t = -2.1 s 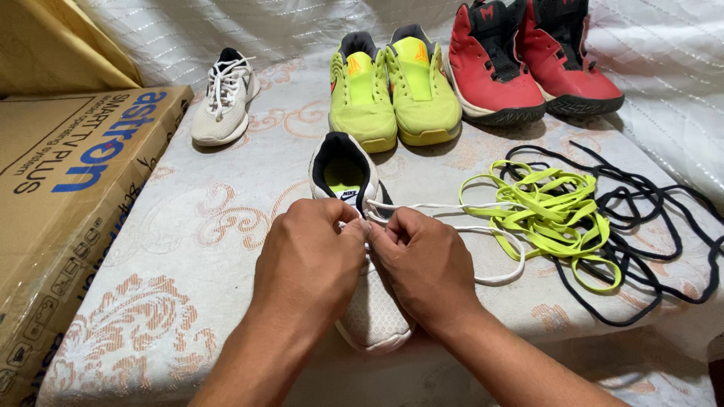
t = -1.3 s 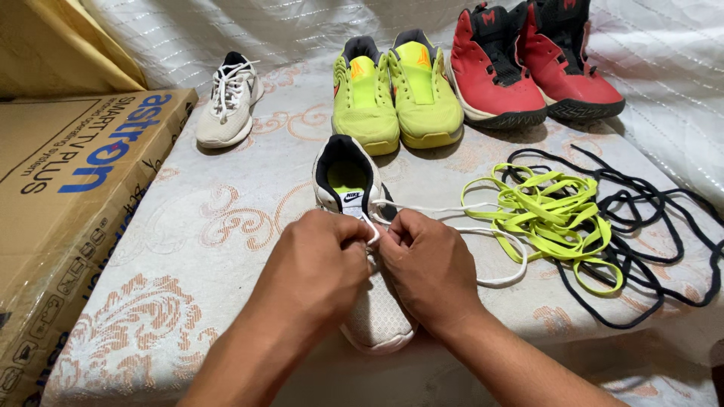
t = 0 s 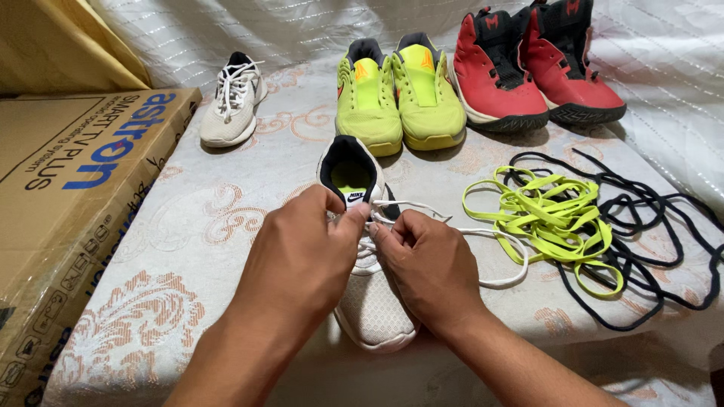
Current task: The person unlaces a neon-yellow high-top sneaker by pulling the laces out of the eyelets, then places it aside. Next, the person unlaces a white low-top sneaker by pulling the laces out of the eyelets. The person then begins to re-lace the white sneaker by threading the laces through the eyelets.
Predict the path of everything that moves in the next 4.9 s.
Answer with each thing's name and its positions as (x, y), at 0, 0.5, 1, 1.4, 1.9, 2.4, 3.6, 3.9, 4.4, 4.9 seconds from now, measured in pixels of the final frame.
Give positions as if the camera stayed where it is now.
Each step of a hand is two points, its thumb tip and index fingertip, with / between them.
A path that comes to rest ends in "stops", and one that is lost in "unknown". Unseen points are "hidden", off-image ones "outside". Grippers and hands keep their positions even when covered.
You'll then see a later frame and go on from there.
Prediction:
white shoelace: (373, 222) (370, 225) (387, 220) (380, 222) (368, 225) (366, 229) (365, 229) (369, 227) (364, 232) (354, 236)
left hand: (356, 212)/(337, 221) (366, 247)/(348, 256) (388, 234)/(381, 252) (404, 232)/(388, 254) (367, 241)/(353, 232) (362, 248)/(354, 267) (342, 213)/(341, 242) (353, 213)/(343, 247) (347, 201)/(340, 246) (326, 217)/(328, 251)
right hand: (372, 226)/(395, 253) (373, 227)/(394, 251) (386, 233)/(394, 246) (390, 231)/(395, 246) (377, 228)/(396, 254) (375, 229)/(396, 254) (372, 227)/(395, 253) (372, 228)/(395, 253) (371, 228)/(394, 252) (362, 228)/(394, 254)

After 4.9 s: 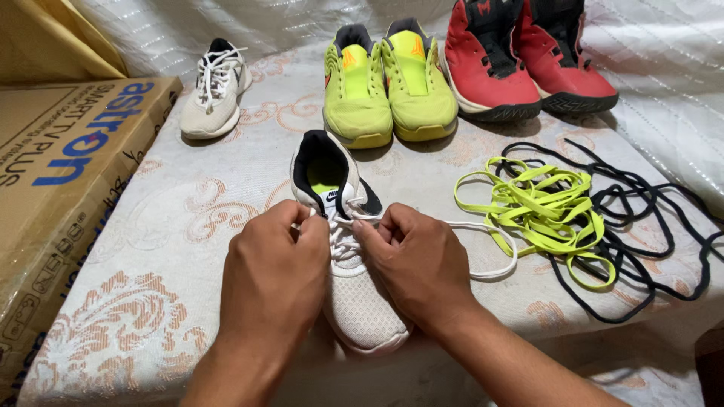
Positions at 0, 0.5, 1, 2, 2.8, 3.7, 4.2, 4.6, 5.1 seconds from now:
white shoelace: (344, 235) (344, 233) (330, 236) (323, 230) (311, 233) (317, 237) (323, 236) (320, 239) (326, 235)
left hand: (314, 215)/(317, 251) (336, 226)/(319, 259) (311, 237)/(315, 267) (283, 238)/(275, 278) (323, 243)/(305, 266) (319, 246)/(309, 273) (325, 243)/(312, 273) (320, 245)/(311, 275) (320, 247)/(310, 279)
right hand: (353, 226)/(386, 252) (349, 227)/(388, 255) (347, 223)/(389, 257) (352, 223)/(370, 237) (327, 217)/(337, 197) (318, 240)/(331, 256) (330, 239)/(334, 244) (324, 238)/(320, 253) (321, 248)/(336, 262)

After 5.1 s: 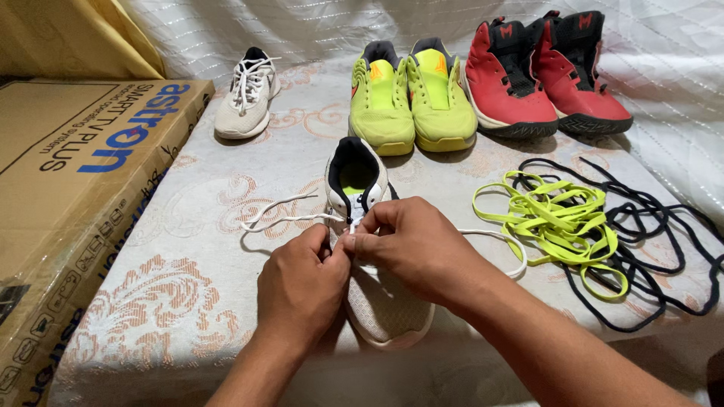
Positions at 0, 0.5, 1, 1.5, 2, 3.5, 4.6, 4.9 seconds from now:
white shoelace: (350, 230) (334, 230) (334, 231) (332, 222) (363, 230) (349, 227) (354, 241) (359, 236)
left hand: (341, 242)/(330, 272) (340, 241)/(332, 265) (346, 240)/(331, 261) (349, 235)/(335, 250) (346, 234)/(335, 264) (345, 233)/(333, 256) (342, 235)/(330, 267) (347, 234)/(332, 266)
right hand: (344, 241)/(357, 255) (339, 250)/(347, 252) (335, 228)/(337, 244) (336, 205)/(336, 221) (363, 185)/(369, 203) (351, 196)/(344, 214) (347, 232)/(359, 252) (353, 197)/(361, 222)

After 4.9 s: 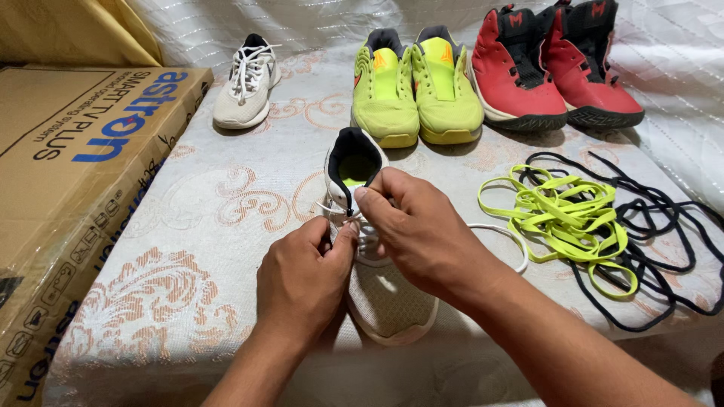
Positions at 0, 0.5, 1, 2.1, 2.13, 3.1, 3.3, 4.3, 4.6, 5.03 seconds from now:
white low-top Nike sneaker: (371, 237) (372, 236) (372, 236) (376, 235) (376, 234) (383, 235) stops
white shoelace: (364, 231) (375, 228) (378, 231) (396, 219) (396, 218) (411, 220) stops
left hand: (351, 228)/(336, 261) (349, 229)/(337, 258) (354, 227)/(336, 260) (339, 212)/(331, 263) (339, 212)/(332, 262) (386, 224)/(365, 236) (382, 213)/(372, 223) (392, 221)/(387, 248) (400, 210)/(385, 248) (397, 213)/(388, 246)
right hand: (359, 191)/(367, 216) (369, 179)/(365, 206) (369, 177)/(369, 204) (442, 194)/(444, 201) (440, 196)/(442, 204) (392, 226)/(430, 238) (391, 225)/(429, 236) (395, 224)/(430, 234) (401, 221)/(428, 230) (396, 220)/(432, 235)

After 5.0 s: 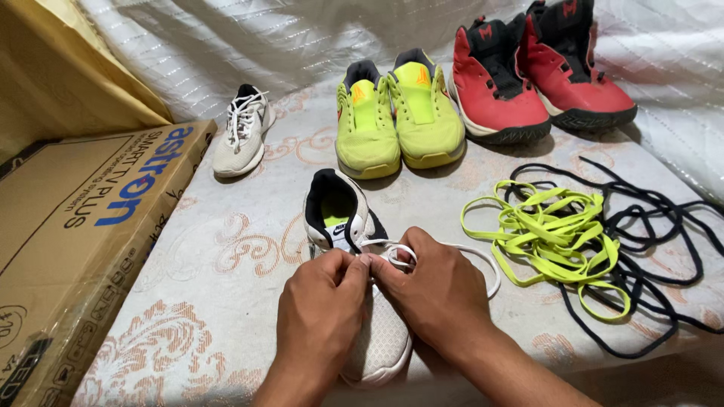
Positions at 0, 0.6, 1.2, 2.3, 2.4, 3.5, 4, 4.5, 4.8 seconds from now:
white shoelace: (389, 253) (393, 254) (387, 253) (385, 256) (384, 258) (372, 262) (371, 268) (359, 282) (361, 274)
left hand: (366, 253)/(363, 286) (364, 251)/(352, 278) (361, 261)/(363, 282) (364, 261)/(365, 270) (365, 265)/(371, 269) (349, 271)/(331, 284) (368, 279)/(377, 293) (351, 242)/(359, 264) (349, 242)/(357, 273)

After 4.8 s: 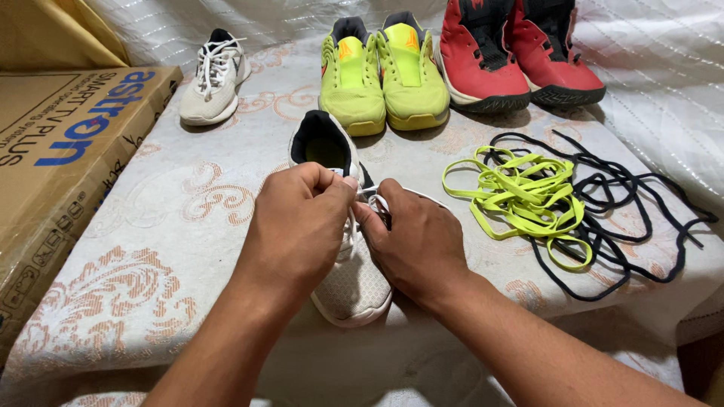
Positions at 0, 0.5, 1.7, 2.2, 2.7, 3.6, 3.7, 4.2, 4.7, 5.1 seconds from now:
white shoelace: (358, 211) (363, 216) (366, 208) (364, 204) (362, 204) (370, 203) (371, 204) (368, 204) (360, 206) (354, 212)
left hand: (348, 178)/(352, 211) (350, 207)/(327, 215) (351, 191)/(348, 204) (354, 173)/(343, 207) (331, 218)/(323, 228) (366, 175)/(359, 199) (368, 176)/(361, 197) (360, 182)/(351, 214) (348, 215)/(321, 224) (342, 203)/(328, 237)

